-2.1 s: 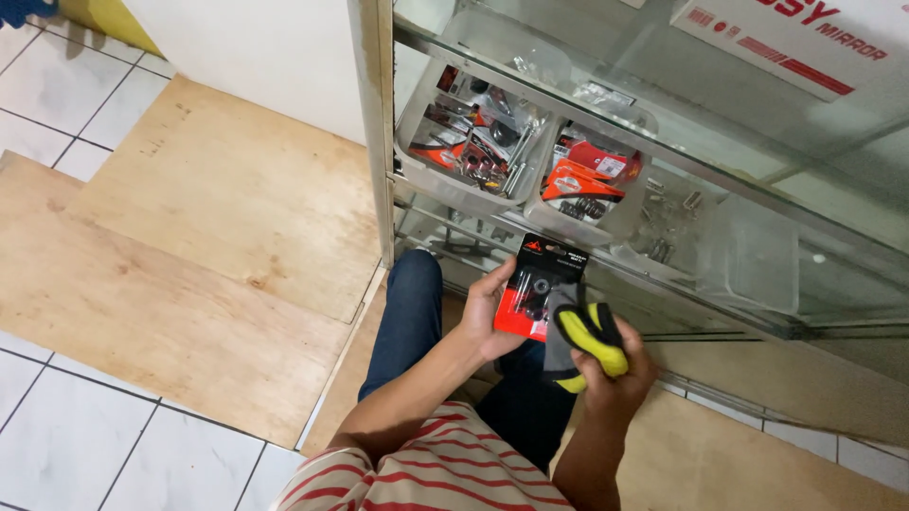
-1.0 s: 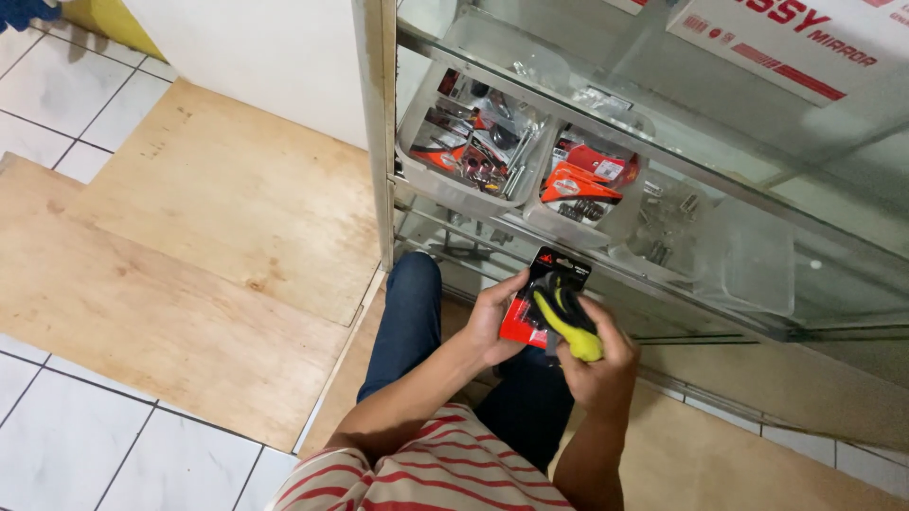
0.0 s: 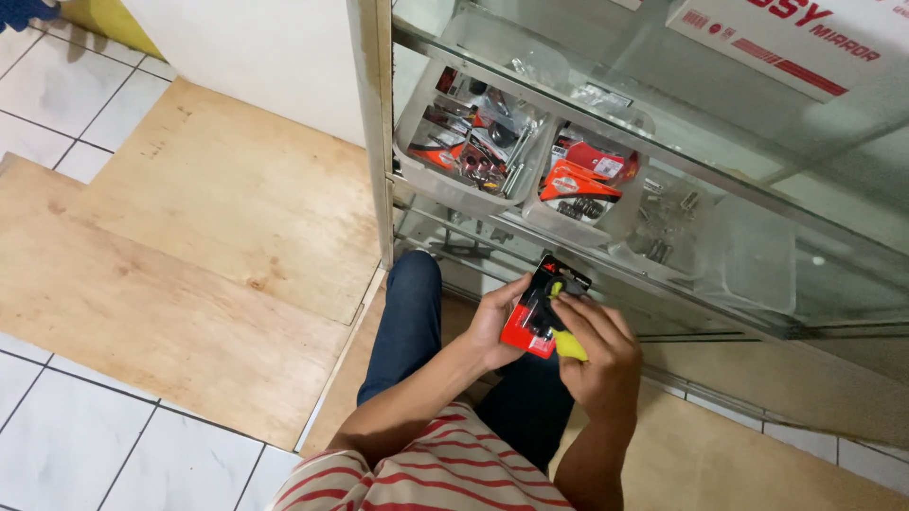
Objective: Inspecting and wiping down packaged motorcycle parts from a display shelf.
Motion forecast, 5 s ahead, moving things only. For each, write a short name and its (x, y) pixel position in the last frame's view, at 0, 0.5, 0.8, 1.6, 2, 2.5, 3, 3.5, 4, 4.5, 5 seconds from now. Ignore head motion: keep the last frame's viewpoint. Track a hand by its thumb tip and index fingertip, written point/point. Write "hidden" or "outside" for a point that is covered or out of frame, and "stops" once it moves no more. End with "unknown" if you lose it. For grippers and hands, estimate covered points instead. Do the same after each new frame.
black and red blister pack: (541, 307) (548, 296) (552, 309) (553, 303) (545, 291) (545, 293) (544, 293) (535, 283) (544, 291) (548, 289) (540, 288)
yellow and grey cloth: (562, 324) (569, 348) (589, 318) (605, 330) (561, 337) (577, 327) (580, 352) (558, 353) (578, 330) (531, 366) (554, 333)
left hand: (525, 275)/(556, 282) (521, 266)/(561, 277) (531, 276)/(566, 281) (531, 273)/(568, 281) (525, 266)/(561, 272) (524, 265)/(563, 268) (518, 262)/(557, 258) (506, 256)/(551, 256) (515, 260)/(560, 258) (517, 261)/(561, 261) (514, 261)/(555, 257)
right hand: (573, 341)/(559, 295) (576, 366)/(571, 323) (592, 336)/(603, 298) (600, 340)/(625, 314) (565, 350)/(566, 321) (572, 338)/(588, 312) (574, 359)/(598, 331) (555, 361)/(574, 328) (574, 340)/(602, 319) (532, 376)/(546, 336) (553, 343)/(572, 318)

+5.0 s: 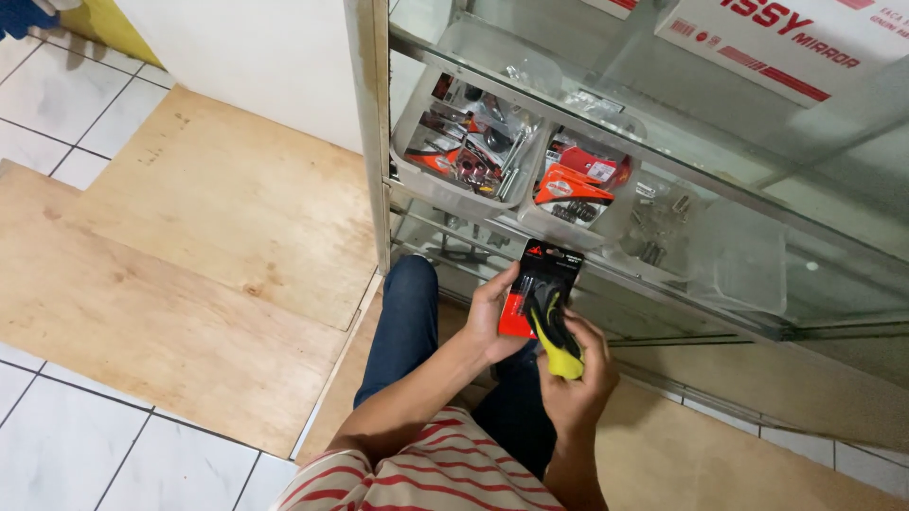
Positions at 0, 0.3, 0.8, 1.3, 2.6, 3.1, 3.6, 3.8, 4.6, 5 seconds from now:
black and red blister pack: (538, 288) (538, 287) (546, 314) (545, 315) (543, 312) (549, 296) (547, 300) (549, 300) (547, 312) (544, 293)
yellow and grey cloth: (552, 332) (524, 362) (554, 318) (613, 314) (605, 308) (565, 329) (569, 321) (558, 314) (580, 314) (549, 329)
left hand: (513, 262)/(553, 258) (507, 259)/(554, 265) (530, 279)/(556, 288) (540, 285)/(569, 282) (532, 281)/(567, 289) (526, 270)/(568, 273) (524, 270)/(560, 270) (522, 271)/(558, 273) (524, 281)/(564, 291) (517, 269)/(554, 269)
right hand: (552, 343)/(570, 318) (530, 369)/(539, 331) (558, 327)/(572, 288) (615, 324)/(646, 296) (609, 323)/(633, 286) (569, 345)/(574, 304) (583, 320)/(594, 301) (570, 326)/(563, 305) (585, 322)/(582, 307) (566, 335)/(569, 319)

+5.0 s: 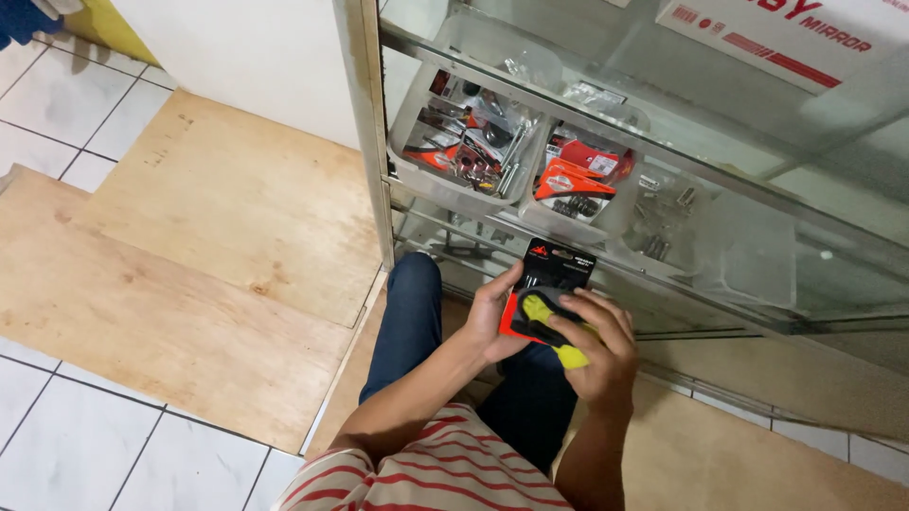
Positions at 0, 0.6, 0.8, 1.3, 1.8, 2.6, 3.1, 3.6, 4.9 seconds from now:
black and red blister pack: (545, 287) (542, 290) (543, 298) (539, 302) (528, 279) (542, 286) (539, 302) (532, 297) (524, 296)
yellow and grey cloth: (550, 322) (557, 336) (557, 315) (590, 315) (544, 371) (596, 323) (572, 310) (592, 309) (581, 313)
left hand: (517, 263)/(556, 263) (517, 264)/(558, 267) (517, 270)/(560, 274) (522, 274)/(560, 272) (505, 258)/(542, 248) (512, 258)/(556, 254) (533, 281)/(540, 254) (535, 300)/(545, 287) (477, 260)/(530, 256)
right hand: (567, 328)/(569, 312) (565, 325)/(576, 325) (560, 316)/(563, 312) (596, 324)/(627, 300) (554, 374)/(561, 331) (584, 337)/(609, 303) (557, 321)/(581, 286) (566, 312)/(588, 281) (581, 321)/(580, 301)

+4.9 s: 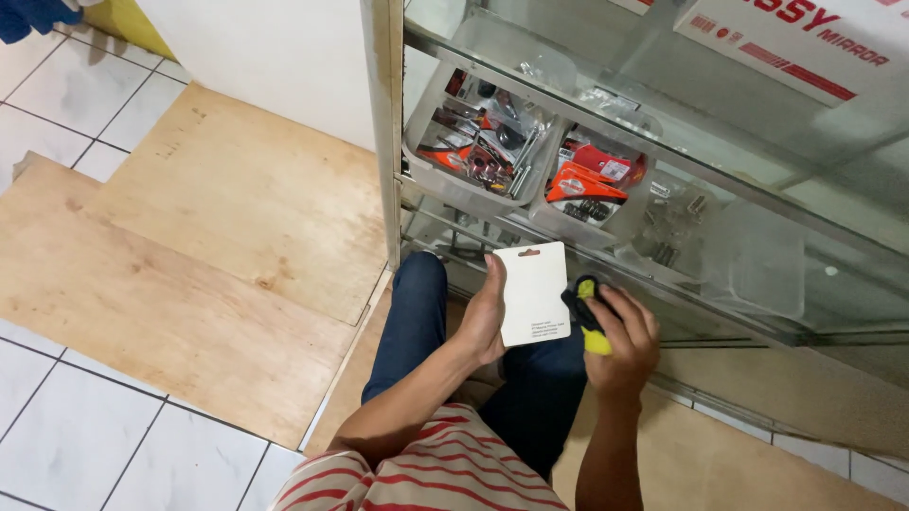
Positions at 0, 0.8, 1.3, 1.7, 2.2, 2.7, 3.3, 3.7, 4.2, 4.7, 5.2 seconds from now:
black and red blister pack: (533, 294) (542, 288) (542, 299) (546, 301) (556, 300) (549, 283) (543, 291) (535, 290) (628, 308) (659, 184) (663, 172)
yellow and grey cloth: (588, 312) (533, 336) (581, 313) (564, 306) (533, 316) (524, 310) (541, 308) (559, 299) (630, 361) (622, 347) (617, 346)
left hand: (486, 256)/(540, 254) (501, 256)/(551, 259) (509, 257)/(557, 265) (505, 257)/(558, 263) (514, 258)/(567, 278) (507, 246)/(559, 260) (504, 249)/(555, 259) (503, 270)/(539, 249) (593, 325)/(593, 313) (650, 226)/(634, 215) (637, 188)/(639, 156)
right hand: (588, 320)/(588, 301) (539, 340)/(536, 321) (588, 319)/(585, 300) (558, 313)/(559, 300) (533, 325)/(530, 310) (526, 318)/(521, 301) (549, 309)/(549, 293) (535, 321)/(568, 279) (652, 340)/(644, 307) (657, 348)/(648, 323) (647, 344)/(639, 322)

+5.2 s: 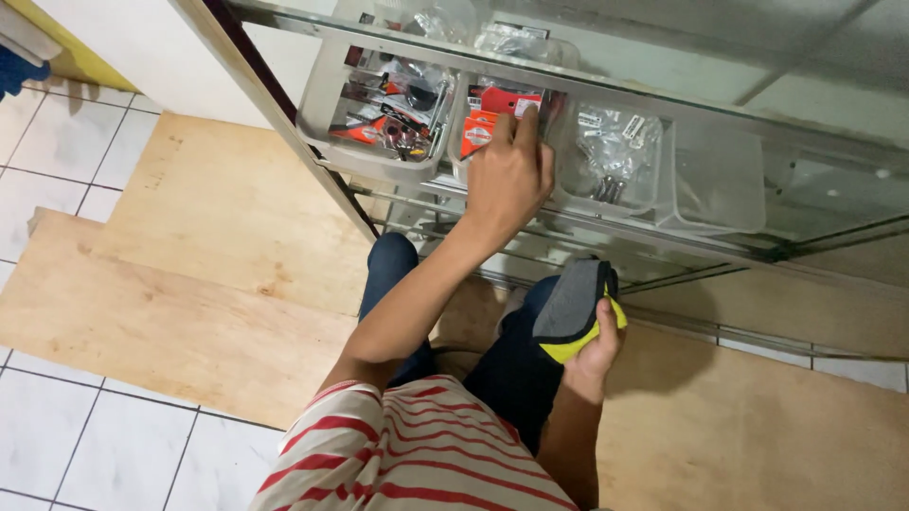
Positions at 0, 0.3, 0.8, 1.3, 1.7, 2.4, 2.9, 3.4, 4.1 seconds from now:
black and red blister pack: (551, 121) (548, 129) (543, 142) (538, 156) stops
yellow and grey cloth: (578, 309) (570, 306) (568, 304) (556, 313) (528, 317) (528, 338) (493, 372) (477, 347) (526, 301)
orange and white pack with black round cap: (420, 97) (420, 97) (420, 97) (420, 97) (405, 94) (435, 220) (462, 309) (436, 292) (429, 265)
left hand: (541, 141)/(534, 107) (583, 127)/(568, 100) (578, 144)/(574, 124) (457, 186)/(467, 167) (397, 106)/(405, 98) (409, 247)/(413, 231) (422, 363)/(426, 338) (434, 316)/(447, 296) (416, 268)/(434, 251)
right hand: (607, 303)/(600, 281) (597, 300)/(588, 280) (588, 296)/(583, 281) (577, 302)/(570, 286) (547, 307)/(539, 291) (566, 330)/(531, 279) (507, 402)/(498, 298) (473, 371)/(475, 307) (514, 314)/(551, 277)

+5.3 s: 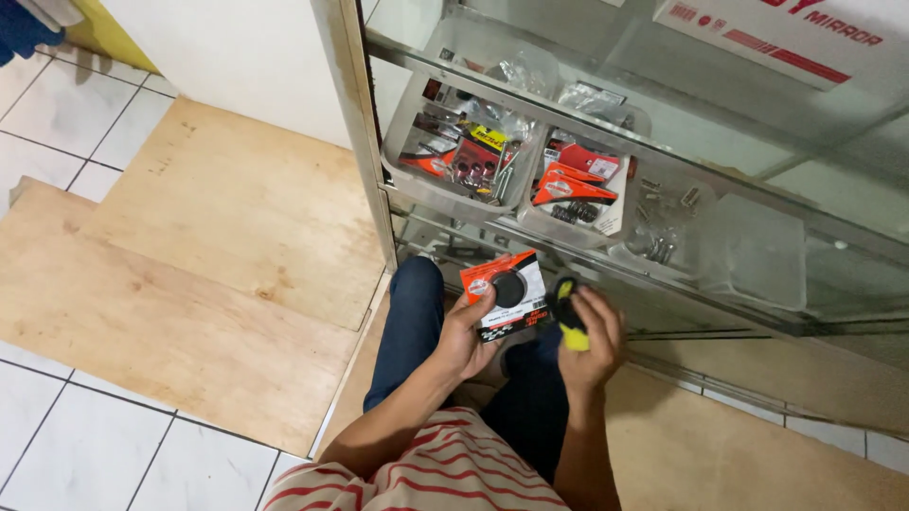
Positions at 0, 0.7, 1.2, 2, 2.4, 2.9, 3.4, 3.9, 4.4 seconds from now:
yellow and grey cloth: (570, 314) (567, 305) (553, 315) (548, 329) (522, 353) (568, 378) (552, 392) (568, 400) (582, 356)
orange and white pack with black round cap: (506, 295) (494, 297) (488, 295) (493, 299) (499, 305) (561, 330) (551, 346) (563, 353) (509, 314)
left hand: (489, 287)/(507, 262) (477, 286)/(496, 265) (469, 283)/(488, 268) (475, 287)/(495, 276) (487, 297)/(502, 292) outside outside (497, 389)/(505, 320) (495, 294)/(520, 283)
right hand: (567, 306)/(578, 296) (580, 308)/(583, 287) (562, 311)/(562, 294) (555, 329)/(554, 312) (532, 369)/(524, 329) (548, 391)/(552, 356) (553, 393)/(569, 371) (562, 398)/(570, 365) (572, 373)/(576, 332)

